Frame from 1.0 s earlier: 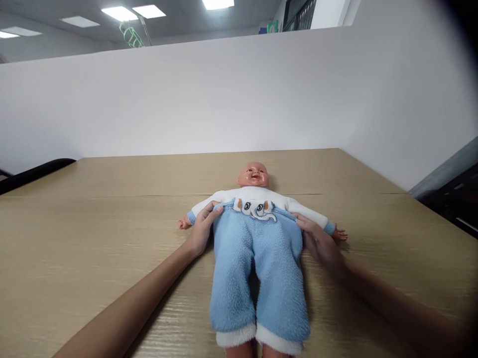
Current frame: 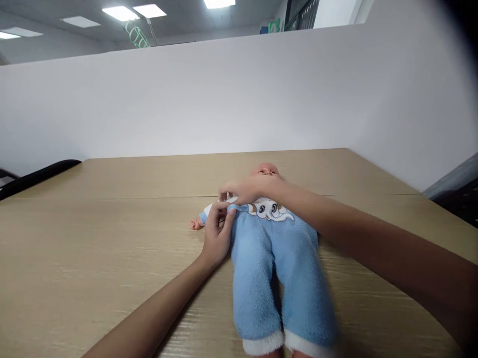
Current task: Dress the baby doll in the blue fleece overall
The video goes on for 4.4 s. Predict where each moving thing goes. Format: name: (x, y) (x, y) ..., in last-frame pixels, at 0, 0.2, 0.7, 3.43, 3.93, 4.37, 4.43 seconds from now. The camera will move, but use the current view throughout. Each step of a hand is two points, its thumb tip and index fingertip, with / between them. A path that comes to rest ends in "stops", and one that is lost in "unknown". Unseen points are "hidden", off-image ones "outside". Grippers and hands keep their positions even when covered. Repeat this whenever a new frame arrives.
blue fleece overall: (274, 259) (273, 257) (276, 255) (268, 248) stops
left hand: (233, 209)/(233, 209) (233, 209)/(233, 212) (237, 219)/(237, 218) unknown
right hand: (230, 203)/(224, 203) (219, 206)/(218, 210) (244, 189)/(232, 184) (256, 186)/(262, 188) (264, 191)/(273, 193) (263, 195)/(267, 196) (262, 195)/(266, 196)

